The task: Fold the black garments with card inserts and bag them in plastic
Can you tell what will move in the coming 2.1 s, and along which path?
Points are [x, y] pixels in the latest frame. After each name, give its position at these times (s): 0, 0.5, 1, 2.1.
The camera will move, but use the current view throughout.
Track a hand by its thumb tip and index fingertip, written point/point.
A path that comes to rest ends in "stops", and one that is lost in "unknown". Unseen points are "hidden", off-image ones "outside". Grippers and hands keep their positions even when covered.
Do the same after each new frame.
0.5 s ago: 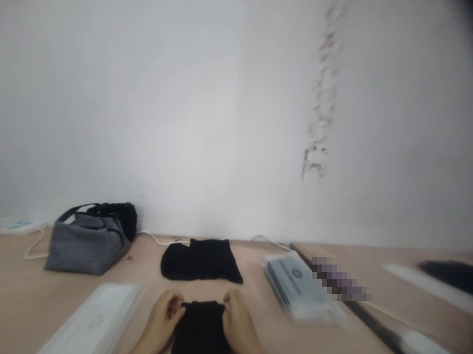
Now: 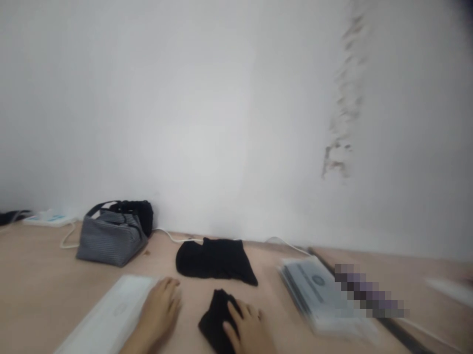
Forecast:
black garment: [220, 320] [236, 315] [249, 307] [232, 314]
clear plastic bag with logo: [115, 315] [114, 312] [199, 312] [196, 306]
left hand: [175, 296]/[179, 287] [135, 296]/[137, 303] [211, 311]/[210, 317] [214, 308]/[215, 319]
right hand: [226, 326]/[226, 306] [235, 350]/[224, 327] [243, 310]/[239, 295] [216, 345]/[210, 316]

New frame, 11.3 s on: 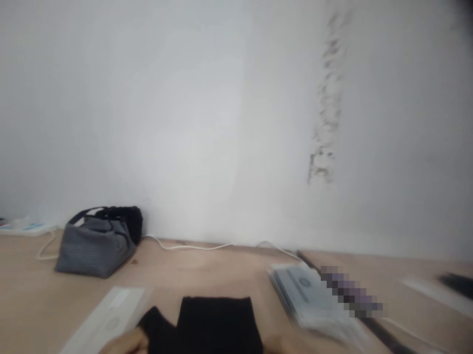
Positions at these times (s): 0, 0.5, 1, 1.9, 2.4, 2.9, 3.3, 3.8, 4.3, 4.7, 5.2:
black garment: [203, 328] [203, 324] [199, 324] [197, 322] [223, 325] [220, 324] [199, 322] [200, 312] [208, 319] [205, 333] [205, 336]
right hand: [258, 330]/[254, 326] [238, 296]/[232, 296] [211, 339]/[212, 308] [233, 310]/[234, 298] [251, 326]/[248, 315] unknown

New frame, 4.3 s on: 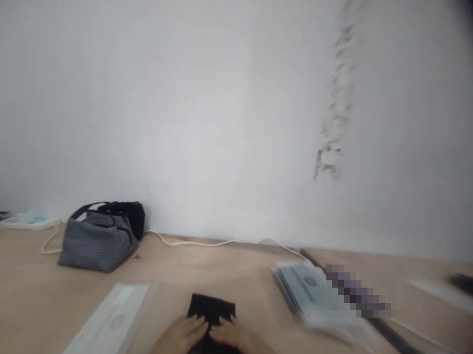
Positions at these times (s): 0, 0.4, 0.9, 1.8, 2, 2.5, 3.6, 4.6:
black garment: [211, 317] [209, 331] [209, 334] [222, 321] [222, 319] [211, 315] [206, 321] hidden
clear plastic bag with logo: [115, 320] [115, 320] [115, 320] [106, 325] [127, 321] [168, 320] [172, 317] [186, 315]
left hand: outside/[212, 329] outside/[209, 320] [191, 316]/[196, 298] [138, 317]/[135, 308] [150, 315]/[153, 324] [188, 324]/[190, 339] [191, 317]/[196, 318] [209, 327]/[212, 329]
right hand: outside/[207, 338] [226, 336]/[216, 314] [231, 307]/[227, 307] [226, 331]/[230, 315] outside/[216, 329] [206, 337]/[201, 315] [216, 313]/[210, 308] [199, 324]/[193, 318]

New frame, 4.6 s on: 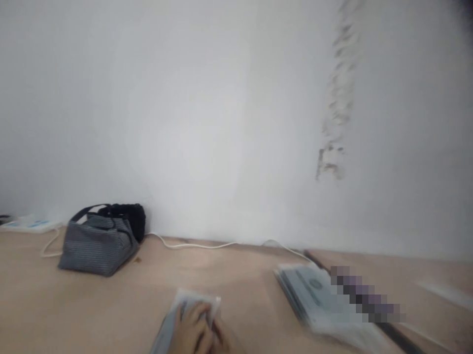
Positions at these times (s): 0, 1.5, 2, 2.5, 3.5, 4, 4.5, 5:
clear plastic bag with logo: [188, 321] [196, 321] [200, 320] [203, 320] [194, 308] [193, 317] [194, 314] [195, 310]
right hand: [201, 329]/[195, 324] [195, 351]/[195, 352] [237, 311]/[231, 313] [229, 303]/[227, 295] unknown

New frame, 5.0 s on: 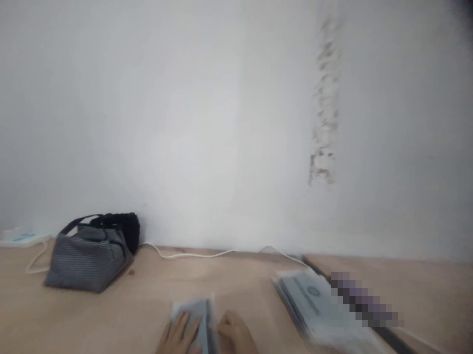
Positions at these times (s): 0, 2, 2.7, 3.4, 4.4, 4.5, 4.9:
black garment: hidden [219, 333] [199, 328] [210, 324] [208, 326] [211, 337] [209, 335]
clear plastic bag with logo: [191, 326] [86, 346] stops
left hand: [196, 345]/[199, 320] [159, 330]/[164, 306] [169, 312]/[174, 297] [163, 320]/[163, 304] [161, 300]/[163, 301] [147, 326]/[152, 323] unknown
right hand: [216, 333]/[215, 337] [238, 318]/[235, 312] outside/[232, 310] [264, 334]/[258, 304] [264, 314]/[258, 299] [277, 345]/[269, 325] unknown

